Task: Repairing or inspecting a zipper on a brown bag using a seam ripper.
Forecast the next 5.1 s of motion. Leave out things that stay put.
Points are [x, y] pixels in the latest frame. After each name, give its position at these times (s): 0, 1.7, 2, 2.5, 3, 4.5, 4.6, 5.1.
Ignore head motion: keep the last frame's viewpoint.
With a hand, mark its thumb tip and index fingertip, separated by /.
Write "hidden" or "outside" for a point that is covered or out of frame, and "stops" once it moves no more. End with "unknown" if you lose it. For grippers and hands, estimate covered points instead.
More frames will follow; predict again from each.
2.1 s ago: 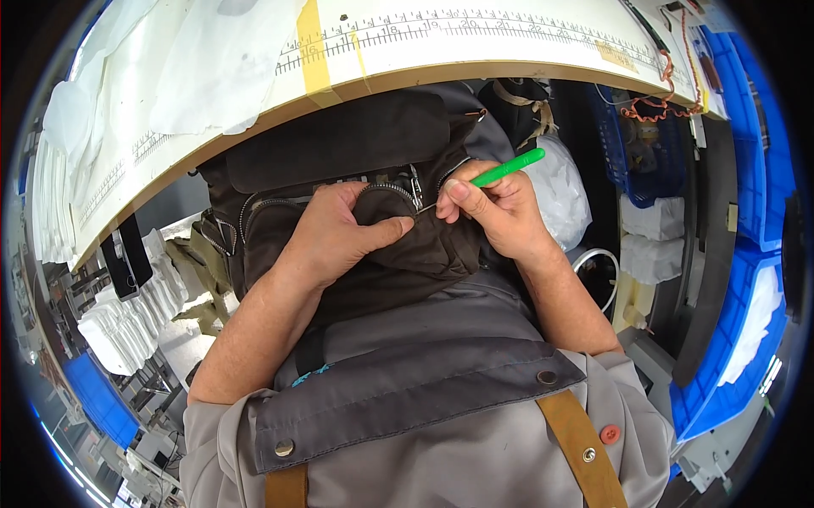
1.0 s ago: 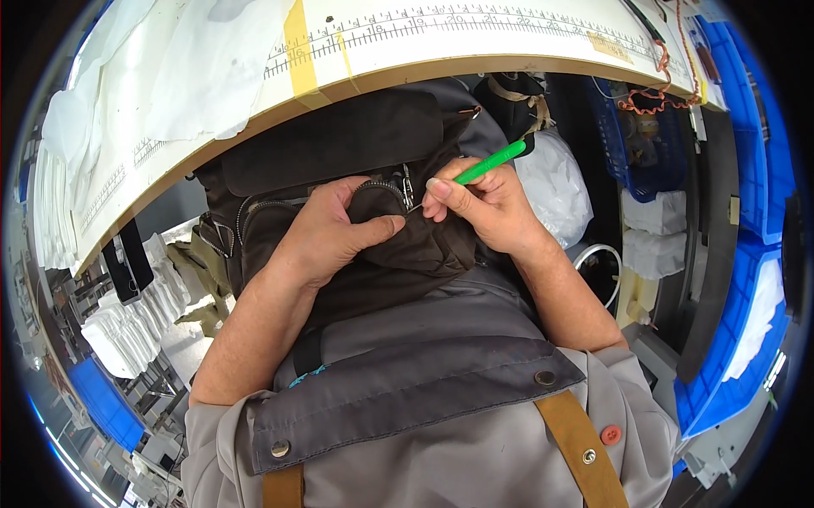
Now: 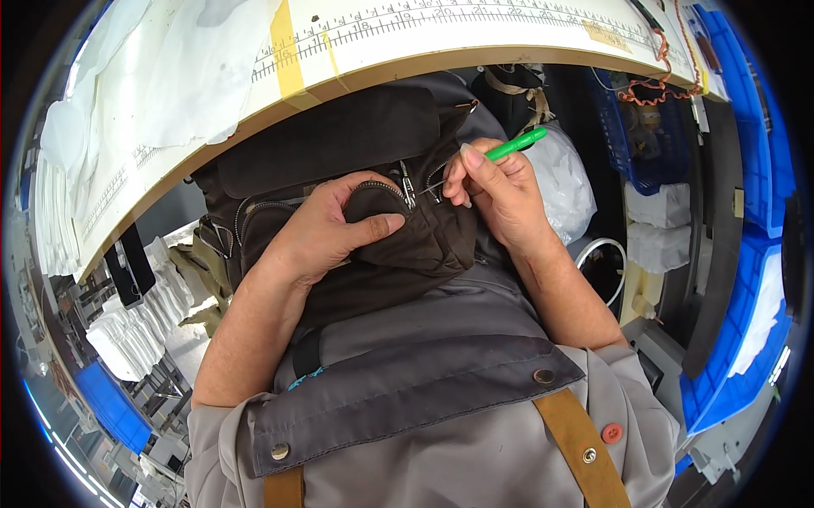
green-handled seam ripper: [491, 156] [475, 195] [484, 200] [480, 199] [522, 222] [481, 219] [479, 223] [559, 200]
left hand: [404, 227]/[402, 196] [398, 210]/[400, 200] [395, 216]/[409, 205] [401, 209]/[402, 198] [403, 202]/[405, 194] unknown
right hand: [472, 152]/[454, 178] [430, 207]/[457, 193] [433, 204]/[468, 196] [432, 196]/[470, 193] [491, 211]/[480, 200] [448, 217]/[455, 189] [447, 209]/[455, 186] [546, 173]/[523, 187]

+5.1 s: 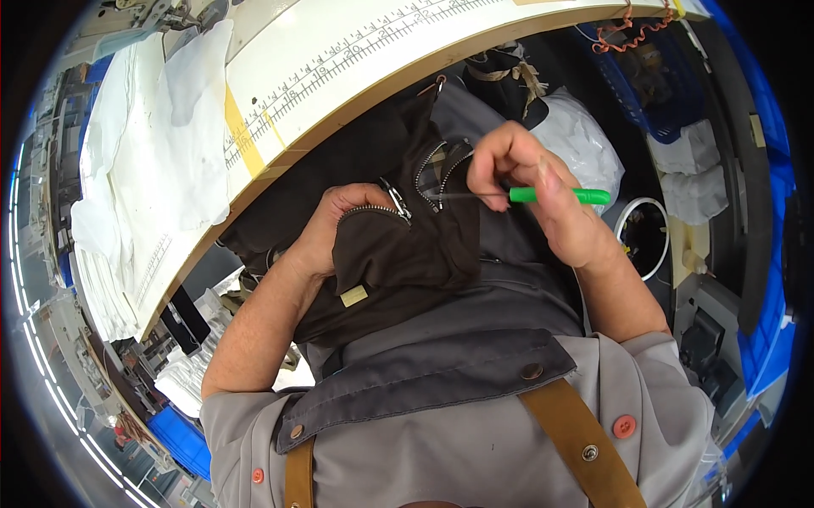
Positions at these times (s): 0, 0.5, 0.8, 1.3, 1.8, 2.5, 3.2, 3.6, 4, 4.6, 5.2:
green-handled seam ripper: [530, 196] [507, 177] [501, 179] [500, 174] [493, 183] [484, 202] [474, 194] [464, 202] [477, 190] [495, 190] [489, 197]
left hand: [397, 227]/[398, 220] [396, 221]/[400, 217] [395, 222]/[399, 217] [397, 220]/[400, 215] [399, 227]/[402, 218] [398, 225]/[398, 218] [389, 212]/[401, 217] stops
right hand: [506, 174]/[493, 191] [458, 177]/[466, 205] [449, 175]/[461, 208] [450, 172]/[457, 204] [434, 188]/[454, 214] [426, 204]/[448, 218] [417, 199]/[446, 216] [409, 207]/[457, 214] [423, 201]/[445, 216] [437, 194]/[449, 220] [430, 204]/[445, 222]

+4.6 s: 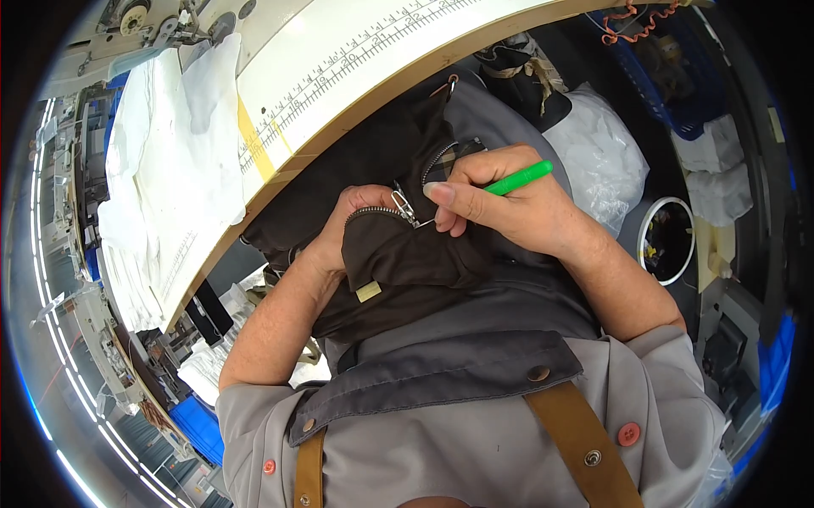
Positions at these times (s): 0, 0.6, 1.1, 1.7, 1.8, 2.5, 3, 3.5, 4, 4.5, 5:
dark brown zippered bag: [375, 230] [373, 230] [375, 229] [361, 233] [353, 232] [341, 229] [343, 222] [351, 225] [352, 225] [353, 224] [359, 227]
green-handled seam ripper: [496, 189] [490, 196] [492, 201] [507, 194] [490, 232] [424, 308] [424, 303] [467, 197] [457, 154] [458, 152] [432, 142]
left hand: [405, 215]/[411, 222] [400, 213]/[404, 226] [407, 221]/[408, 219] [389, 222]/[389, 220] [380, 215]/[383, 210] [372, 207]/[376, 206] [376, 206]/[381, 204] [376, 212]/[378, 211] [380, 212]/[380, 212] [381, 212]/[381, 211] [388, 206]/[389, 206]
right hand: [436, 195]/[452, 219] [430, 204]/[448, 222] [433, 207]/[450, 223] [458, 194]/[450, 211] [446, 245]/[440, 228] [401, 288]/[418, 282] [398, 305]/[410, 283] [448, 214]/[432, 201] [429, 162]/[428, 177] [430, 162]/[425, 176] [396, 163]/[413, 188]

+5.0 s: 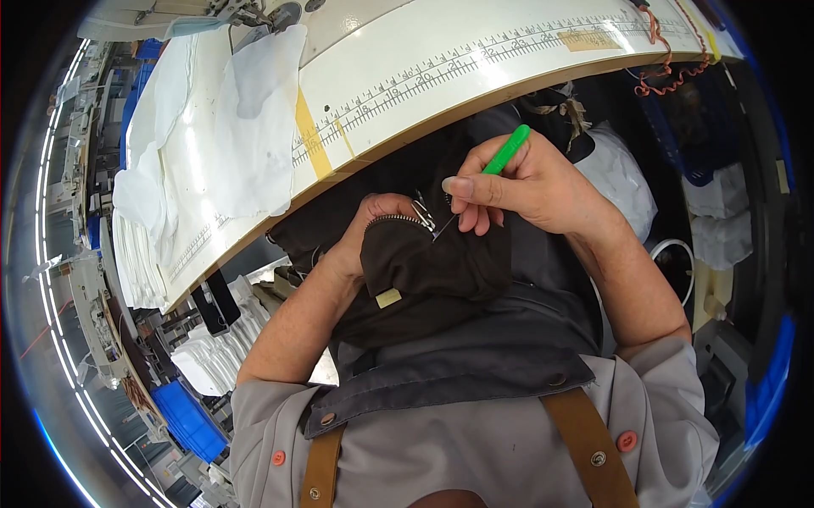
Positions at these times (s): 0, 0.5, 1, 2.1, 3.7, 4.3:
dark brown zippered bag: [392, 236] [393, 233] [392, 232] [403, 226] stops
green-handled seam ripper: [491, 170] [504, 158] [500, 161] stops
left hand: [423, 221]/[424, 221] [421, 222]/[424, 224] [411, 211]/[429, 220] [431, 255]/[435, 221] [431, 243]/[427, 229] [432, 246]/[428, 230]
right hand: [459, 183]/[464, 208] [473, 160]/[476, 188] [468, 164]/[471, 191] [469, 173]/[474, 197] stops

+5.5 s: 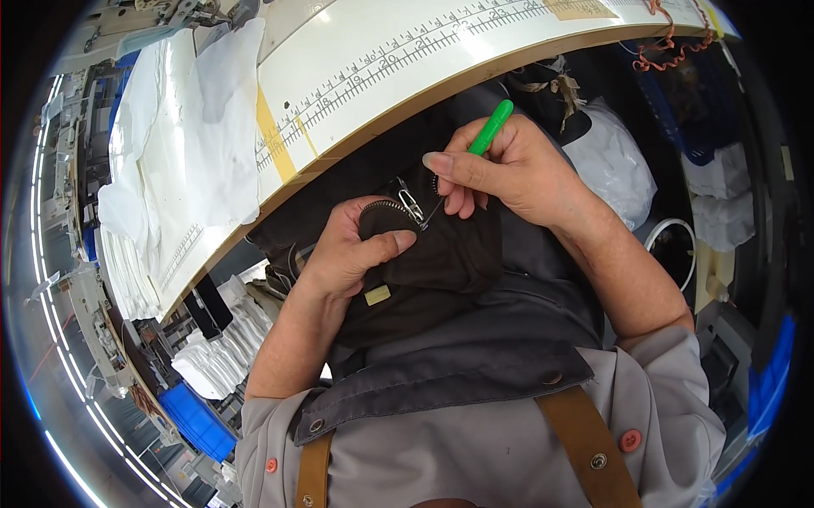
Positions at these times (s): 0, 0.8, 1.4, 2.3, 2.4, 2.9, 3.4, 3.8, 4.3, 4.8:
green-handled seam ripper: [476, 151] [479, 145] [481, 151] [482, 148] [481, 147] [474, 150] [475, 150] [480, 150] [494, 158] [490, 157]
right hand: [435, 161]/[449, 189] [440, 151]/[451, 183] [440, 158]/[453, 187] [445, 150]/[456, 186] [442, 152]/[454, 185] [436, 162]/[451, 189] [438, 159]/[452, 189] [441, 157]/[456, 189] [468, 152]/[472, 181] [464, 152]/[468, 177]

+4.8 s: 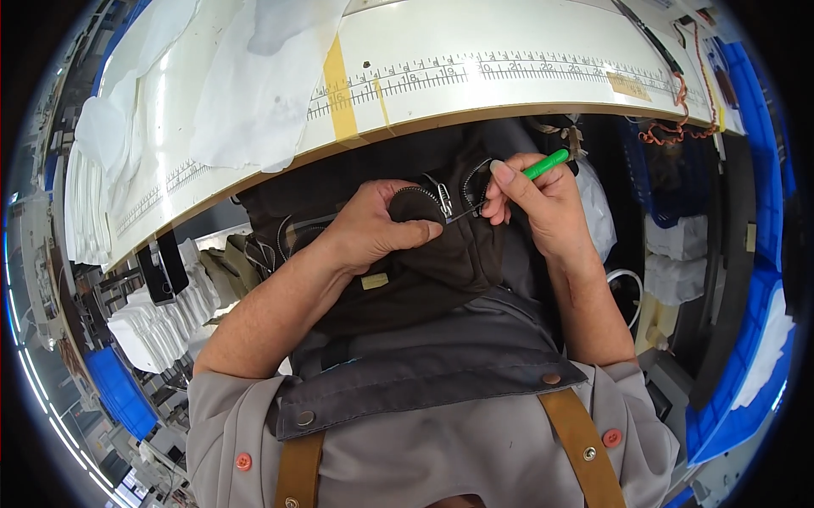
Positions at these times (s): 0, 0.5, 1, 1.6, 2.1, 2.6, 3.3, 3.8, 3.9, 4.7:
right hand: [500, 168]/[492, 191] [498, 167]/[491, 192] [490, 172]/[488, 196] [484, 174]/[483, 197] [490, 180]/[483, 188] [512, 166]/[507, 172] [513, 164]/[503, 177] [507, 166]/[498, 181] [505, 168]/[496, 181] [483, 182]/[483, 189]

